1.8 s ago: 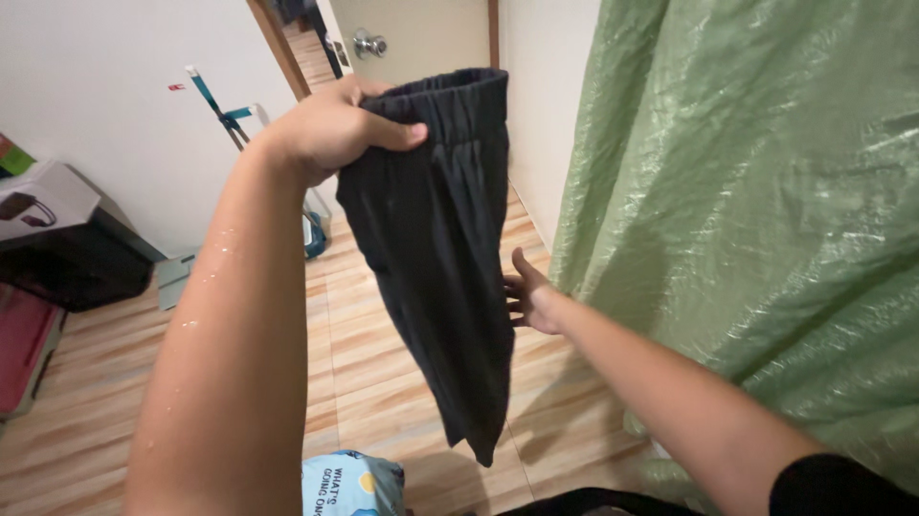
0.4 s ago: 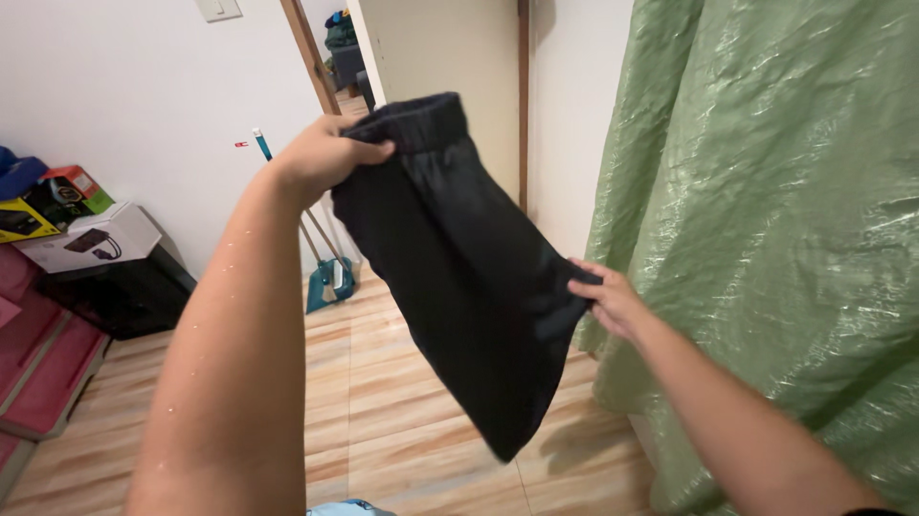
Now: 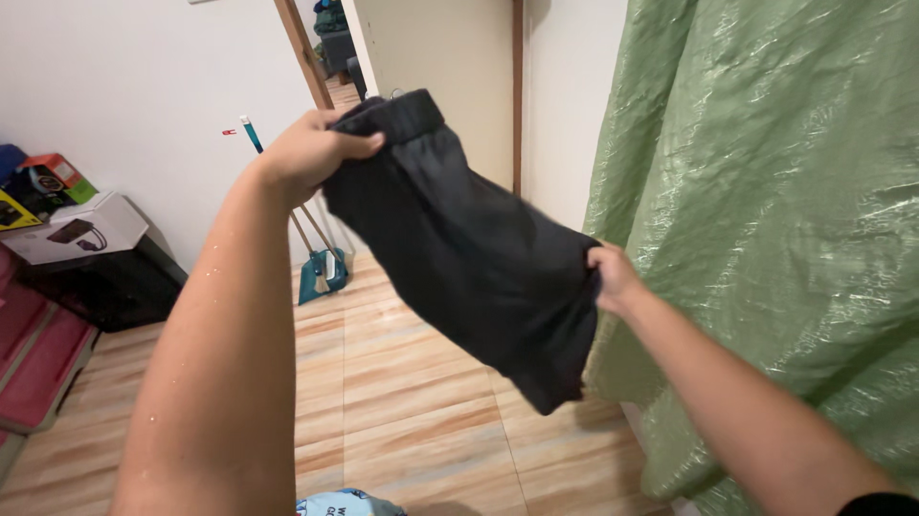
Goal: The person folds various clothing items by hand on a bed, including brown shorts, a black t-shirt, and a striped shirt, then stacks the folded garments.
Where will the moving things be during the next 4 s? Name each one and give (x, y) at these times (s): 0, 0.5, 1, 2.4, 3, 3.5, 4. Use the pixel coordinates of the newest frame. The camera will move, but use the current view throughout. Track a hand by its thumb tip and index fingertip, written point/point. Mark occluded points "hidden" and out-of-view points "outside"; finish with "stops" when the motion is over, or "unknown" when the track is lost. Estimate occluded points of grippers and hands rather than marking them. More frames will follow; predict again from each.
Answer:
dark gray pants: (474, 258) (487, 289) (489, 322) (421, 281) (256, 449) outside outside
left hand: (381, 142)/(386, 139) (497, 129)/(500, 111) (452, 249)/(483, 272) (339, 263)/(333, 241) outside outside unknown
right hand: (586, 256)/(566, 242) (488, 279)/(469, 276) (510, 213)/(476, 228) (475, 218)/(455, 193) (293, 270)/(262, 238) outside outside

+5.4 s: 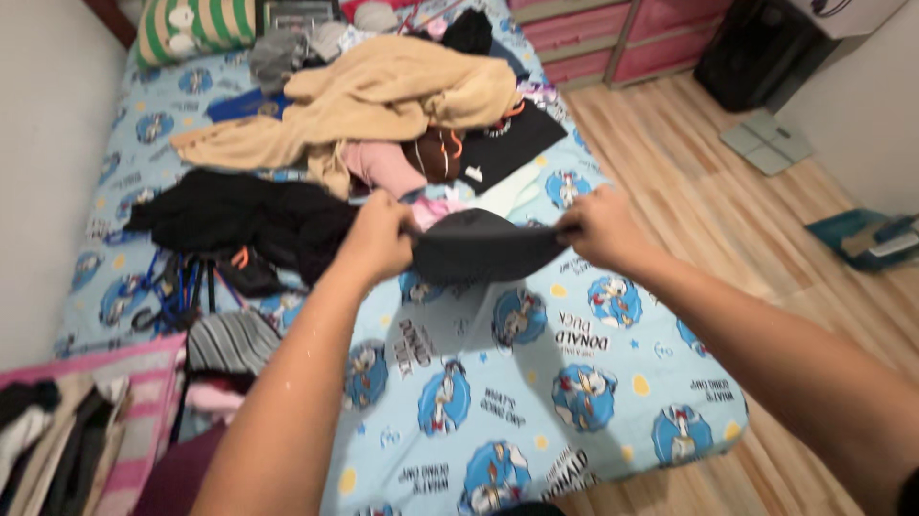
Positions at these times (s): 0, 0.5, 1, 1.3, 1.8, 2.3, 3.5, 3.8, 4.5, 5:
dark gray pants: (485, 248) (490, 344) (501, 387) (503, 351) (502, 312) (502, 318) (426, 331) (371, 380) (57, 463) (26, 491)
left hand: (403, 236)/(409, 230) (434, 447)/(447, 433) (452, 504)/(460, 488) (445, 402)/(443, 392) (431, 290)/(429, 282) (470, 307)/(426, 313) (351, 339)/(382, 323) (273, 419)/(303, 386) outside outside
right hand: (565, 239)/(560, 229) (588, 404)/(582, 397) (606, 457)/(594, 448) (583, 360)/(578, 353) (549, 256)/(545, 256) (525, 285)/(552, 285) (446, 261)/(432, 283) (388, 295)/(374, 313) (67, 351)/(81, 378) outside/(22, 398)

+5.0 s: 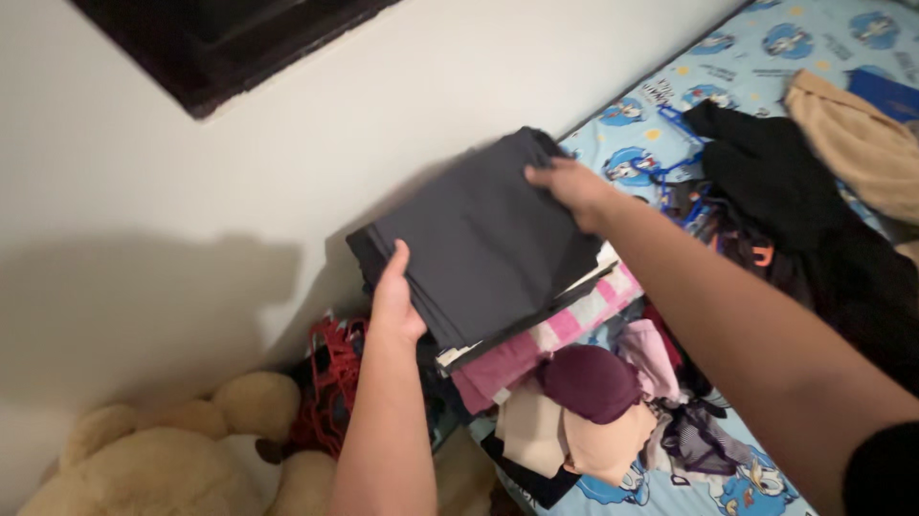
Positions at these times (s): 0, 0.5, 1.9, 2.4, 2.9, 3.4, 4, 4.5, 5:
dark gray pants: (481, 241) (496, 257) (485, 245) (485, 245) (485, 245) (485, 245) hidden hidden hidden
black pants: (804, 215) (804, 215) (804, 215) (804, 215) (804, 215) (804, 215) (804, 215) (804, 215) (845, 257)
left hand: (397, 238)/(430, 235) (460, 233)/(435, 206) (481, 235)/(450, 204) (455, 250)/(408, 235) (597, 294)/(567, 245) (828, 474)/(827, 408) outside/(894, 496) (789, 414)/(791, 387) (773, 380)/(780, 354)
right hand: (527, 168)/(527, 170) (485, 203)/(469, 167) (487, 214)/(493, 173) (541, 203)/(558, 172) (765, 333)/(814, 306) outside outside (849, 502)/(869, 466) (840, 436)/(838, 425)

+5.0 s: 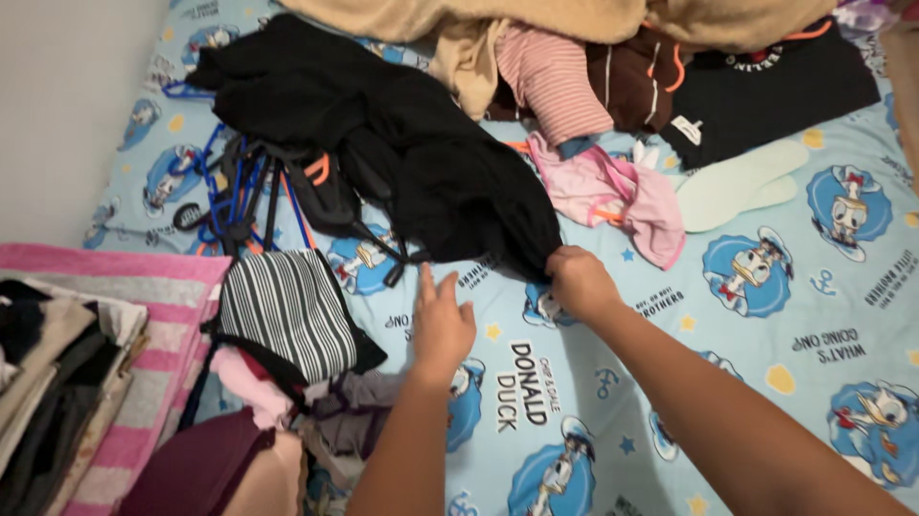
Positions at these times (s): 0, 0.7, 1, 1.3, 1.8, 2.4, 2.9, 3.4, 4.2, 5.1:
black pants: (395, 143) (468, 285) (505, 352) (598, 439) hidden hidden hidden hidden hidden hidden
left hand: (469, 304)/(453, 272) (550, 439)/(547, 395) (548, 500)/(567, 474) (663, 473)/(677, 451) unknown
right hand: (561, 283)/(553, 273) (695, 514)/(682, 494) outside outside unknown

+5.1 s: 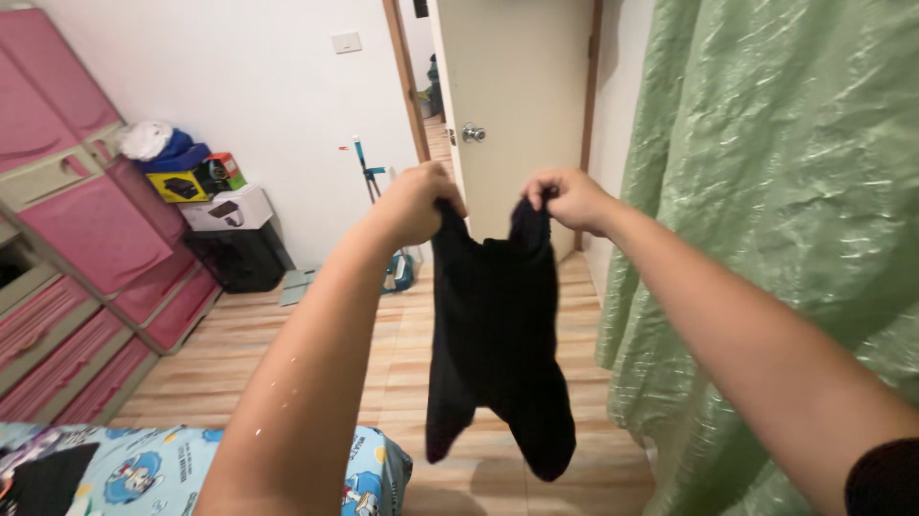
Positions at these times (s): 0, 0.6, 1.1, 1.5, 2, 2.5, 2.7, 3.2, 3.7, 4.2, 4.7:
black pants: (495, 337) (477, 334) (464, 345) (450, 320) (454, 309) (461, 317) (450, 319) (408, 310) (383, 305) (378, 312) (367, 310)
left hand: (430, 214)/(462, 212) (451, 223)/(447, 187) (418, 213)/(408, 190) (410, 214)/(399, 193) (391, 208)/(384, 176) (431, 207)/(424, 192) (412, 197)/(402, 184) (370, 196)/(361, 184) (337, 204)/(327, 191) (326, 202)/(313, 189) (320, 202)/(311, 189)
right hand: (553, 207)/(539, 207) (469, 208)/(460, 199) (436, 234)/(446, 201) (467, 234)/(486, 204) (444, 207)/(445, 174) (452, 192)/(455, 163) (497, 231)/(494, 243) (474, 319)/(474, 340) (456, 341)/(448, 336) (451, 329)/(454, 325) (418, 343)/(425, 355)

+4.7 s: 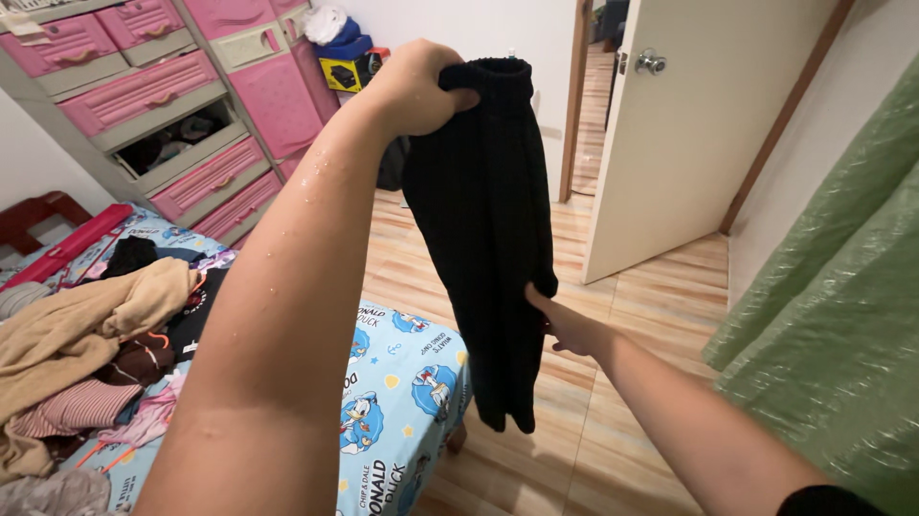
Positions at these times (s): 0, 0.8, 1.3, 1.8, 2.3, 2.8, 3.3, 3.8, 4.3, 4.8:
black pants: (485, 236) (469, 238) (453, 243) (410, 264) (437, 307) (442, 293) (382, 309) (275, 323) (157, 390) (128, 386)
left hand: (471, 101)/(464, 84) (440, 108)/(431, 87) (307, 144)/(290, 138) (278, 140)/(273, 133) (376, 215)/(372, 242) (324, 237)/(390, 228) (260, 226)/(275, 220) (87, 242)/(38, 205) outside outside
right hand: (526, 286)/(527, 300) (547, 262)/(544, 259) (564, 207)/(559, 206) (513, 262)/(482, 266) (483, 206)/(451, 212) (488, 190)/(459, 196) (458, 184)/(447, 184) (337, 135)/(324, 136) (224, 236)/(210, 215) (178, 252)/(157, 233)

